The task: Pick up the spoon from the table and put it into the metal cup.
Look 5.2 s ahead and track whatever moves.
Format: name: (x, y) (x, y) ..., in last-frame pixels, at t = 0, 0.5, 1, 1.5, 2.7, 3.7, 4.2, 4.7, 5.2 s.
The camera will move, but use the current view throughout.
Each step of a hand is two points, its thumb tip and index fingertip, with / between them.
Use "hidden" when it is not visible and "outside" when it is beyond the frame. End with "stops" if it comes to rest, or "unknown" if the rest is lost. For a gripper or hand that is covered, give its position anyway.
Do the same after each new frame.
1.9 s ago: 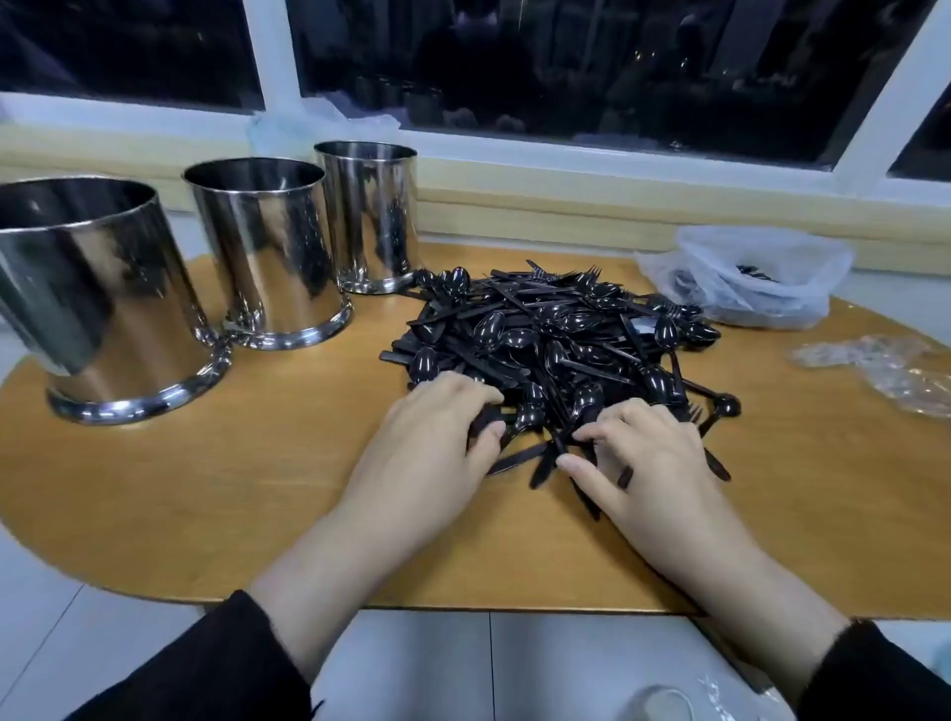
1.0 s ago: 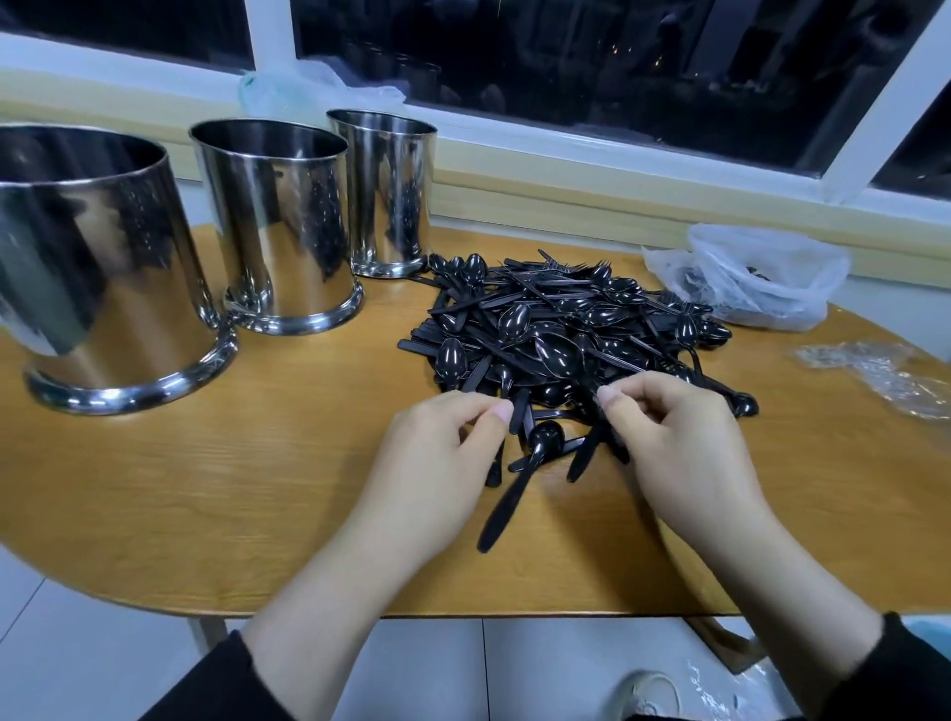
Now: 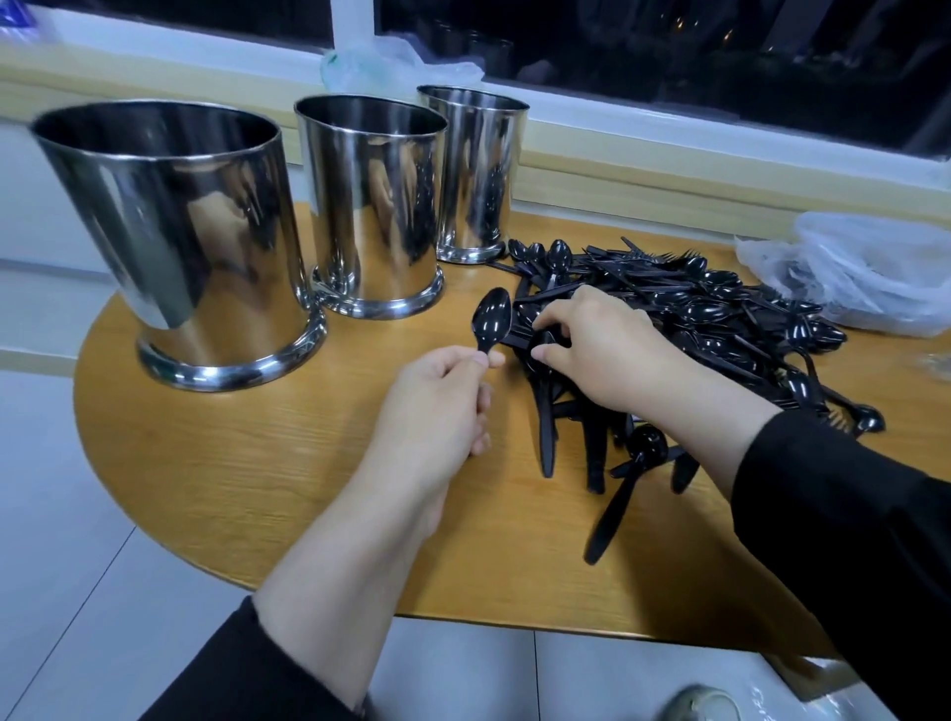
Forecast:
bunch of black plastic spoons: (486, 342) (495, 324) (546, 362) (583, 371) (570, 368) (540, 342) (537, 340) (557, 370) (579, 365)
black plastic spoon: (627, 488) (627, 488) (627, 488) (627, 488) (618, 416) hidden hidden hidden hidden
left hand: (472, 361)/(507, 358) (485, 352)/(515, 349) (546, 350)/(569, 353) (574, 378)/(609, 420) (569, 390)/(606, 380) (536, 352)/(564, 351) (533, 355)/(564, 357) (569, 373)/(605, 389) (574, 361)/(601, 381)
right hand: (530, 346)/(534, 322) (578, 282)/(580, 288) (563, 296)/(566, 301) (659, 444)/(632, 414) (660, 351)/(636, 313) (598, 384)/(570, 381) (617, 372)/(602, 366) (608, 363)/(589, 355) (637, 326)/(630, 292)

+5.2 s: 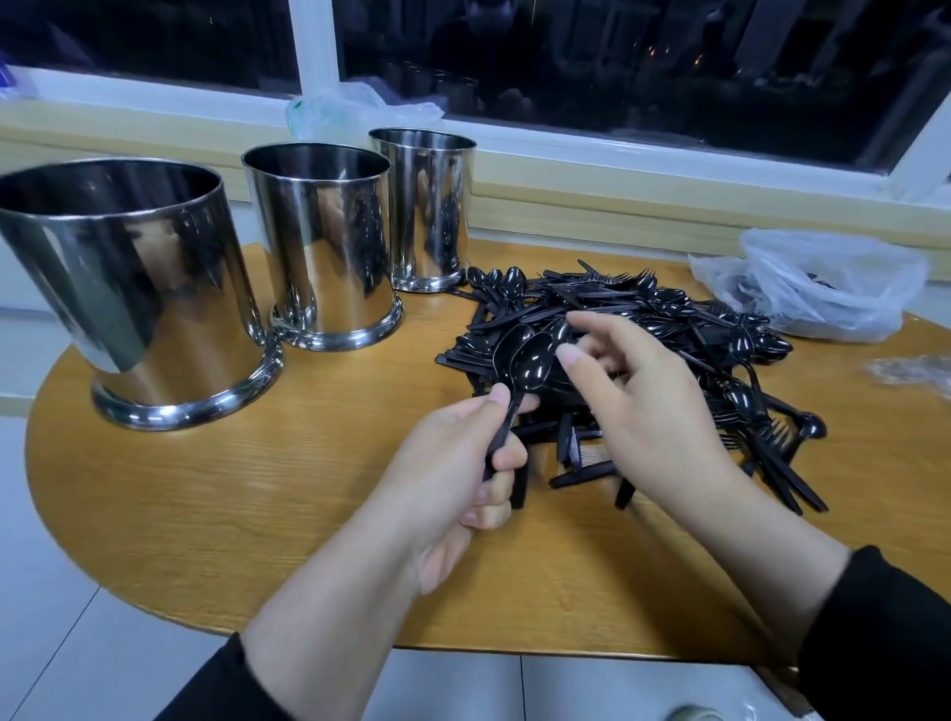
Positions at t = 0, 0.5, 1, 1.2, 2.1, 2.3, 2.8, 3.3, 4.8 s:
bunch of black plastic spoons: (513, 389) (524, 373) (498, 343) (477, 335) (464, 347) (449, 348) (379, 335) (366, 323) (459, 347)
left hand: (506, 386)/(536, 403) (511, 376)/(541, 401) (487, 346)/(513, 369) (468, 340)/(495, 358) (468, 353)/(495, 366) (437, 336)/(470, 363) (364, 336)/(405, 357) (349, 324)/(388, 341) (474, 355)/(488, 371)
right hand: (564, 349)/(557, 318) (592, 297)/(578, 323) (555, 325)/(565, 327) (560, 322)/(570, 329) (490, 287)/(482, 277) (470, 294)/(464, 286) (440, 323)/(439, 304) (430, 320)/(417, 312) (524, 401)/(526, 372)

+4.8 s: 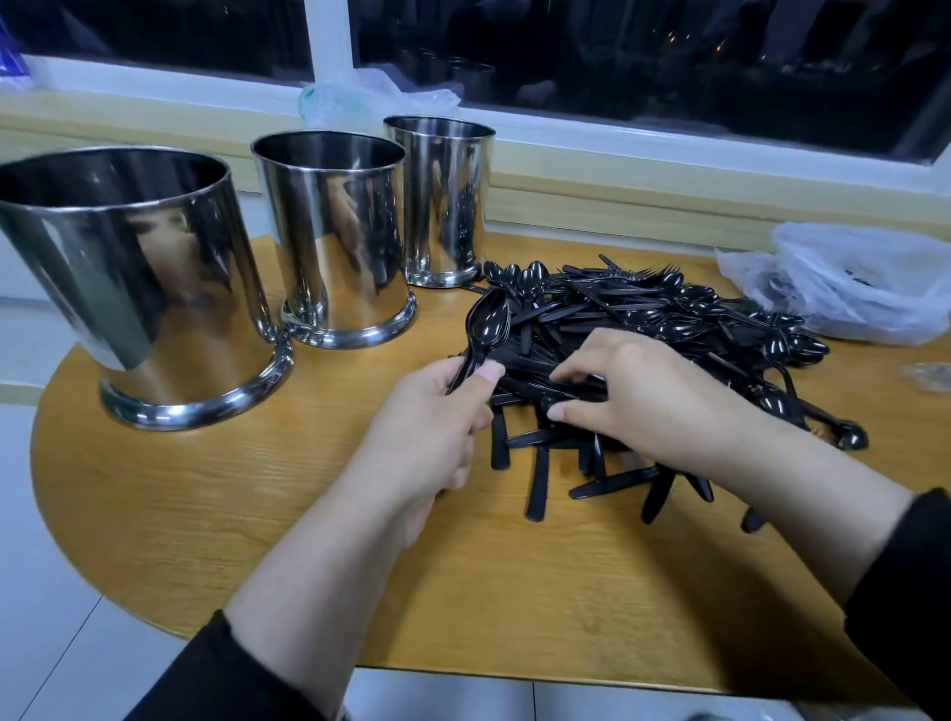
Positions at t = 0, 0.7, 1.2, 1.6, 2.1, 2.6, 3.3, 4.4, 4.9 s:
bunch of black plastic spoons: (478, 348) (458, 330) (496, 345) (516, 339) (471, 278) (480, 87) (462, 122) hidden hidden
left hand: (494, 357)/(508, 373) (457, 337)/(484, 344) (501, 355)/(524, 400) (512, 339)/(551, 393) (470, 283)/(469, 346) (392, 224)/(402, 209) (450, 197)/(472, 189) (697, 350)/(707, 346) (718, 442)/(675, 415)
right hand: (546, 406)/(547, 374) (612, 327)/(592, 328) (540, 325)/(541, 284) (516, 306)/(565, 333) (480, 243)/(474, 236) (511, 38)/(502, 30) (467, 94)/(464, 87) (832, 342)/(807, 345) (764, 414)/(751, 395)

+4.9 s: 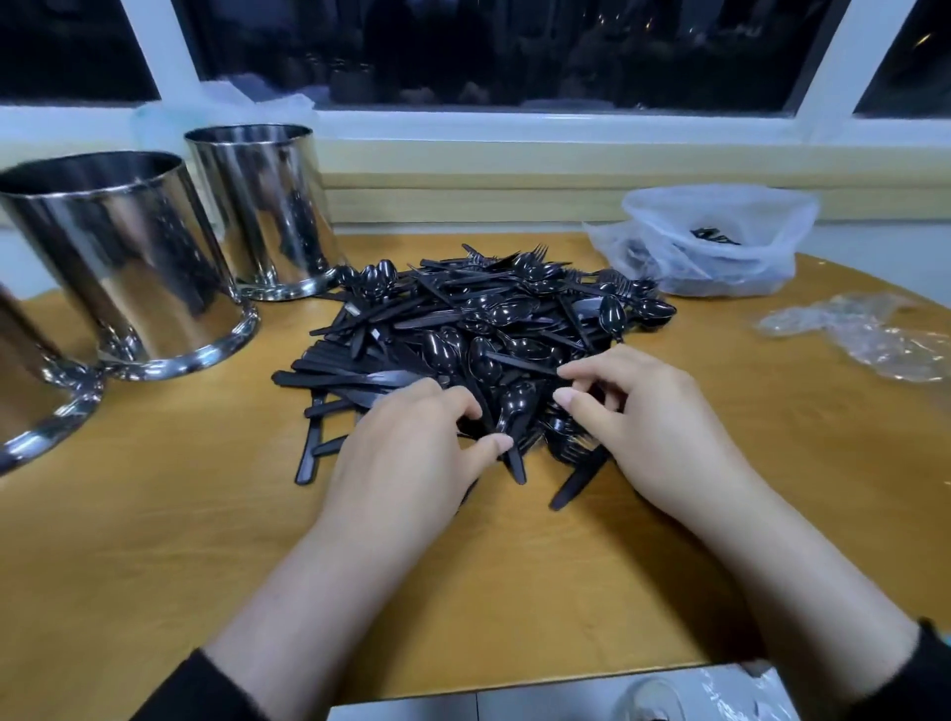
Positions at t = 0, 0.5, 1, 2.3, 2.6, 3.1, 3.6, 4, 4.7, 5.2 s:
bunch of black plastic spoons: (510, 416) (501, 423) (498, 390) (559, 383) (552, 376) (545, 356) (561, 372) (555, 361) (538, 356) (446, 353)
black plastic spoon: hidden hidden (669, 409) (713, 411) (719, 378) (679, 367) (558, 388) hidden hidden hidden
black plastic spoon: hidden hidden hidden hidden hidden hidden (703, 375) (705, 371) (706, 366) (478, 386)
left hand: (514, 423)/(486, 400) (491, 425)/(480, 426) (480, 407)/(478, 428) (530, 396)/(551, 395) (530, 391)/(544, 382) (521, 381)/(546, 396) (543, 386)/(579, 393) (546, 375)/(576, 386) (525, 372)/(557, 362) (452, 362)/(483, 413)
right hand: (561, 387)/(554, 370) (543, 405)/(531, 375) (696, 367)/(685, 357) (711, 368)/(699, 373) (731, 363)/(712, 355) (668, 309)/(668, 309) (575, 343)/(584, 351) (640, 318)/(641, 337) (698, 368)/(711, 392) (482, 404)/(485, 435)

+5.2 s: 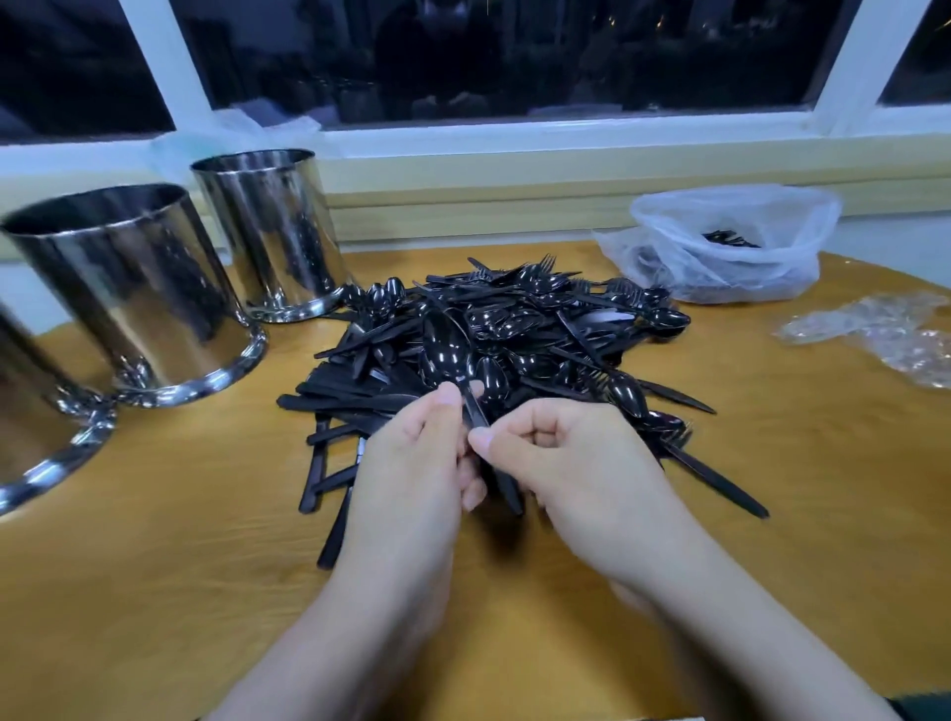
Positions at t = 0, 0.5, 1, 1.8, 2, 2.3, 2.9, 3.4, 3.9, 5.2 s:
bunch of black plastic spoons: (443, 379) (380, 383) (374, 388) (376, 388) (376, 389) (393, 397) (455, 398) (495, 390) (500, 392) (522, 418)
left hand: (450, 388)/(483, 440) (384, 386)/(429, 401) (383, 398)/(424, 398) (391, 404)/(423, 398) (385, 400)/(418, 403) (404, 413)/(440, 405) (457, 402)/(494, 412) (495, 406)/(523, 427) (499, 409)/(526, 432) (529, 421)/(556, 446)
right hand: (481, 432)/(484, 465) (491, 429)/(529, 453) (486, 448)/(519, 475) (486, 452)/(505, 485) (492, 445)/(525, 490) (470, 421)/(503, 485) (460, 443)/(481, 501) (643, 374)/(644, 366) (626, 395)/(623, 366) (598, 386)/(561, 377)

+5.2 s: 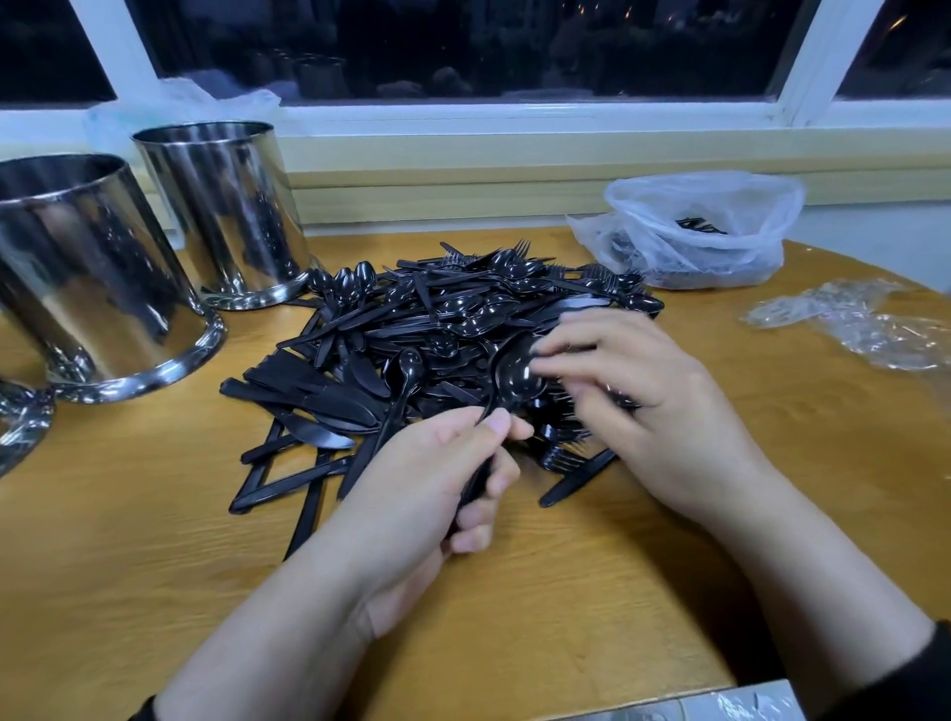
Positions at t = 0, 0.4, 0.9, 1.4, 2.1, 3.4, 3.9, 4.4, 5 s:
bunch of black plastic spoons: (499, 404) (495, 390) (485, 386) (498, 396) (519, 405) (494, 398) (464, 398) (285, 390) (272, 412)
black plastic spoon: hidden hidden (643, 440) (643, 440) (643, 440) (656, 413) (491, 439) hidden hidden
left hand: (506, 407)/(534, 433) (488, 401)/(524, 424) (481, 398)/(517, 421) (499, 413)/(534, 431) (541, 415)/(556, 431) (503, 404)/(532, 401) (485, 409)/(525, 422) (310, 389)/(339, 391) (284, 416)/(315, 435)
right hand: (576, 370)/(539, 362) (633, 378)/(634, 376) (663, 350)/(642, 344) (591, 364)/(580, 325) (593, 339)/(594, 308) (633, 335)/(617, 311) (502, 339)/(507, 341) (446, 316)/(457, 334) (438, 347)/(428, 343)

